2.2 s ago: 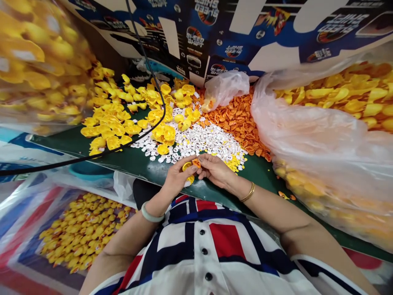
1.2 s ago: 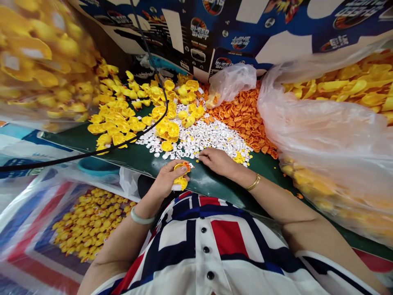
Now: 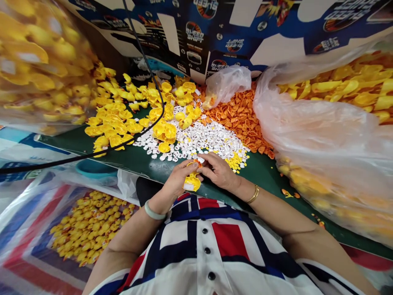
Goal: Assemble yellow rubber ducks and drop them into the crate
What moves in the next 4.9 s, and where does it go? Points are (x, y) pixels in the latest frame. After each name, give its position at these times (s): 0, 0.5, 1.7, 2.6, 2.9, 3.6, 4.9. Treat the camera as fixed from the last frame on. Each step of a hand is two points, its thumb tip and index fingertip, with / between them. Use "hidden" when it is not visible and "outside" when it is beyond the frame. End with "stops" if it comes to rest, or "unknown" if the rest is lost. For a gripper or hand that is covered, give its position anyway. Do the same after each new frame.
yellow duck half shell with white label: (192, 180) (193, 174) (178, 168) (185, 161) (179, 160) (180, 165) (172, 169)
orange duck beak: (198, 164) hidden (184, 157) hidden hidden hidden hidden
left hand: (198, 163)/(197, 164) (190, 152)/(196, 161) (175, 153)/(182, 150) (180, 146)/(184, 148) (172, 146)/(181, 145) (174, 149)/(183, 148) (165, 155)/(175, 152)
right hand: (200, 168)/(197, 156) (198, 172)/(197, 163) (195, 164)/(197, 165) (193, 175)/(191, 172) (189, 136)/(182, 130) (185, 125)/(180, 121) (191, 116)/(193, 118)

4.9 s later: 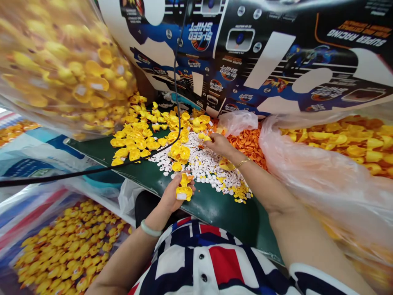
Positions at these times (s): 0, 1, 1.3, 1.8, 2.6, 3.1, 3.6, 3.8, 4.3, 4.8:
yellow duck half shell with white label: (184, 188) (194, 185) (191, 187) (189, 186) (198, 185) (199, 185) (199, 186) (198, 182) (200, 183) (199, 187)
yellow duck half shell: (204, 137) (208, 173) (211, 175) (194, 181) (198, 178) (200, 182) (200, 183) (199, 180) (201, 184) (200, 188)
orange duck beak: hidden hidden hidden hidden hidden (205, 181) (205, 181) (197, 171) (199, 170) hidden
left hand: (181, 173)/(189, 172) (193, 170)/(198, 169) (189, 168)/(198, 170) (180, 164)/(198, 168) (204, 187)/(201, 170) (203, 191)/(201, 174) (203, 191)/(200, 173) (199, 182)/(196, 166) (207, 172)/(201, 169) (202, 172)/(200, 174)
right hand: (205, 143)/(207, 144) (209, 184)/(205, 176) (213, 184)/(208, 171) (197, 191)/(187, 181) (202, 190)/(201, 172) (198, 193)/(201, 178) (197, 194)/(202, 178) (194, 196)/(200, 172) (196, 192)/(201, 178) (192, 197)/(199, 180)

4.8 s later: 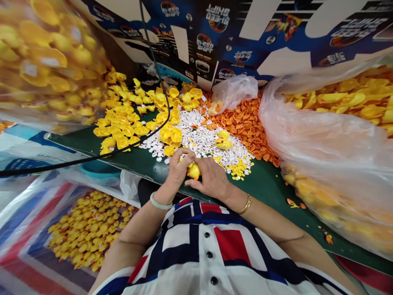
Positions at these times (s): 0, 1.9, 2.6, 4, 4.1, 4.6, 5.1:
orange duck beak: hidden (193, 127) (182, 164) (193, 165) (193, 165) (195, 166) (255, 125)
small white duck eye piece: hidden hidden hidden (199, 161) (198, 164) (198, 164) (253, 122)
right hand: (186, 181)/(193, 162) (197, 126)/(196, 126) (187, 164)/(186, 169) (199, 164)/(200, 161) (199, 165)/(198, 163) (199, 164)/(198, 164) (246, 131)/(246, 123)

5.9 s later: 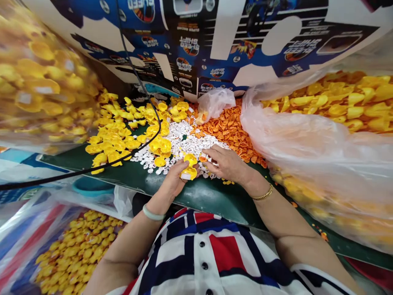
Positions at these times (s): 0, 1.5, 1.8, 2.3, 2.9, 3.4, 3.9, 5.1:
yellow duck half shell with white label: (189, 167) (170, 188) (161, 190) (162, 180) (154, 175) (160, 169) (175, 168) (176, 181)
orange duck beak: (203, 159) (171, 174) (162, 175) (159, 169) (155, 162) hidden hidden hidden
left hand: (191, 161)/(193, 160) (166, 178)/(174, 169) (153, 179)/(163, 172) (152, 168)/(162, 160) (141, 163)/(153, 160) (146, 157)/(157, 157) (166, 155)/(172, 156) (166, 167)/(175, 164)
right hand: (204, 162)/(201, 155) (181, 170)/(175, 167) (177, 156)/(177, 158) (173, 155)/(173, 157) (175, 155)/(173, 156) (173, 172)/(172, 173) (185, 183)/(178, 178) (194, 173)/(192, 165)

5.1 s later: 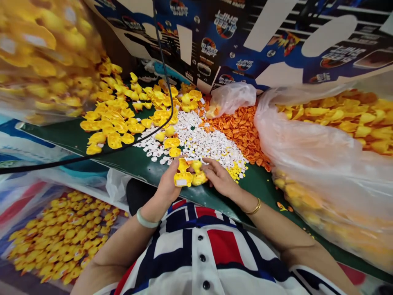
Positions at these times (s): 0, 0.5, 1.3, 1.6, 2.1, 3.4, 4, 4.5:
yellow duck half shell with white label: (183, 174) (187, 174) (187, 174) (189, 176) (190, 171) (199, 168) (195, 168) (196, 172)
yellow duck half shell: (198, 173) (203, 182) (193, 173) (194, 174) (192, 169) (202, 167) (198, 166) (197, 169)
left hand: (178, 158)/(185, 157) (186, 157)/(193, 158) (178, 153)/(196, 158) (183, 154)/(199, 160) (184, 153)/(194, 158) (193, 148)/(200, 151) (183, 147)/(202, 154) (200, 164)/(200, 153)
right hand: (204, 169)/(201, 160) (203, 196)/(198, 172) (190, 185)/(186, 169) (193, 184)/(189, 173) (194, 186)/(192, 161) (201, 181)/(193, 155) (196, 179)/(190, 164) (199, 187)/(195, 154)

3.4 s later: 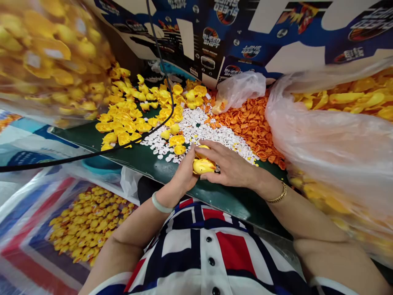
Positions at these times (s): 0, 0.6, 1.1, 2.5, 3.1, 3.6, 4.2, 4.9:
yellow duck half shell with white label: (201, 165) (198, 164) (198, 168) (192, 170) (192, 173) (188, 175) (191, 175) hidden
yellow duck half shell: (204, 163) (200, 162) (198, 166) (194, 170) (194, 173) (188, 174) (191, 175) hidden
left hand: (195, 144)/(203, 147) (186, 144)/(205, 150) (202, 160)/(203, 149) (186, 153)/(189, 152) (193, 153)/(194, 153) (187, 154)/(189, 155) (192, 156)/(190, 155) (159, 166)/(158, 163)
right hand: (202, 178)/(194, 151) (198, 175)/(191, 160) (201, 183)/(196, 150) (190, 185)/(195, 162) (195, 181)/(196, 172) (192, 183)/(192, 173) (193, 185)/(191, 174) (174, 159)/(182, 150)

